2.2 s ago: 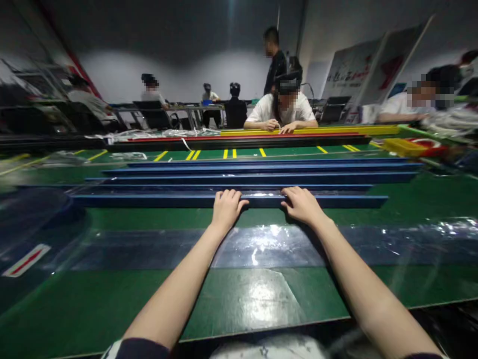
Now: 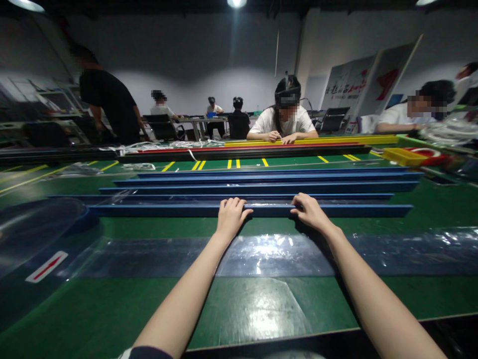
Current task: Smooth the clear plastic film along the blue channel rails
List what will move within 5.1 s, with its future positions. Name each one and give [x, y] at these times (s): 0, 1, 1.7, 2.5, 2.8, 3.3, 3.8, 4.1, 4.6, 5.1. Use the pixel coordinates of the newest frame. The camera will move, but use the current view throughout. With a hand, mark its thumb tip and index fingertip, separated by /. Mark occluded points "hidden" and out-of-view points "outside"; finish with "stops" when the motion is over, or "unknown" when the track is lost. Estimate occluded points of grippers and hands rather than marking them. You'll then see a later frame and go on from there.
blue channel rail lined with clear film: [228, 207] [234, 208] [234, 207] [234, 208] [234, 208] [234, 208] [234, 209] [233, 209] [235, 208] [255, 207]
right hand: [294, 210]/[294, 209] [301, 210]/[303, 209] [278, 210]/[280, 207] [271, 208]/[271, 209] [271, 208]/[271, 209] [270, 209]/[270, 208] [270, 209]/[269, 208] [270, 209]/[269, 208] [275, 209]/[274, 209] [298, 207]/[298, 208]

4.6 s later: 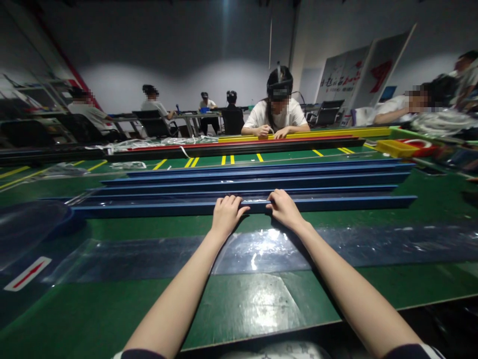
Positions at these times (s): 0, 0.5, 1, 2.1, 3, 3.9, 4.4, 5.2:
blue channel rail lined with clear film: [229, 204] [250, 203] [250, 203] [250, 203] [250, 204] [257, 204] [262, 204] [263, 203]
right hand: [270, 205]/[269, 205] [292, 202]/[293, 203] [292, 203]/[293, 203] [291, 203]/[292, 203] [268, 205]/[268, 204] [277, 203]/[276, 204] [284, 202]/[285, 203] [285, 203]/[285, 203]

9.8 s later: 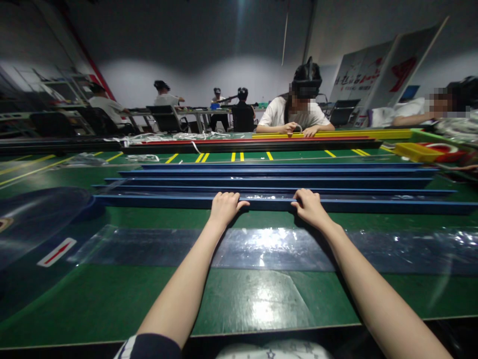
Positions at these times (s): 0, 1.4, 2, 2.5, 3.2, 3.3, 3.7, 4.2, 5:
blue channel rail lined with clear film: [272, 201] [272, 202] [272, 202] [272, 202] [271, 202] [270, 202] [268, 202] [269, 203] [290, 204]
right hand: [295, 202]/[295, 203] [294, 202]/[294, 203] [294, 202]/[294, 203] [294, 202]/[293, 203] [293, 203]/[290, 201] [293, 203]/[288, 201] [271, 203]/[269, 200] [272, 202]/[270, 202] [300, 205]/[299, 204]

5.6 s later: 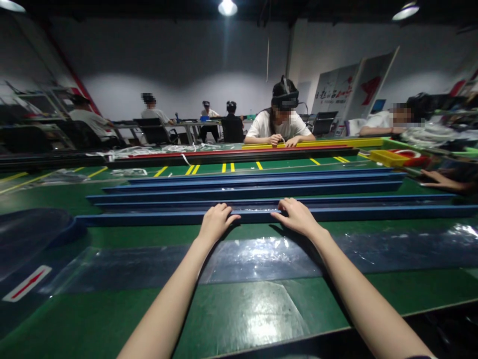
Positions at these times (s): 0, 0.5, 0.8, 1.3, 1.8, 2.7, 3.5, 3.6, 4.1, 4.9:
left hand: [239, 217]/[230, 217] [220, 217]/[217, 214] [216, 218]/[212, 216] [217, 218]/[212, 218] [222, 222]/[217, 222] [223, 222]/[216, 222] [223, 222]/[219, 219] [223, 222]/[219, 219] [224, 222]/[217, 222] [224, 222]/[217, 223]
right hand: [272, 213]/[280, 213] [249, 218]/[250, 213] [248, 215]/[249, 214] [251, 215]/[252, 216] [258, 219]/[259, 220] [258, 219]/[259, 220] [256, 220]/[259, 219] [257, 220]/[262, 219] [261, 223]/[267, 214] [259, 225]/[260, 215]

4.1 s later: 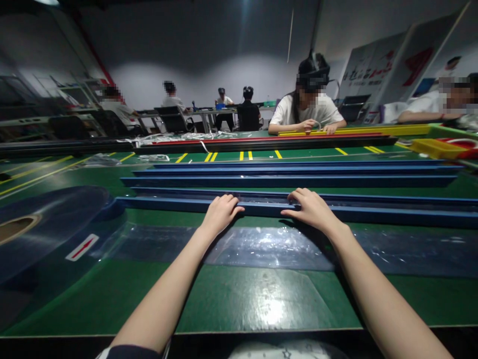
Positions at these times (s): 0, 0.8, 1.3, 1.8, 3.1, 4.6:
right hand: [283, 212]/[289, 203] [280, 213]/[281, 203] [279, 213]/[281, 204] [287, 204]/[291, 195] [271, 211]/[272, 209] [252, 211]/[253, 205]

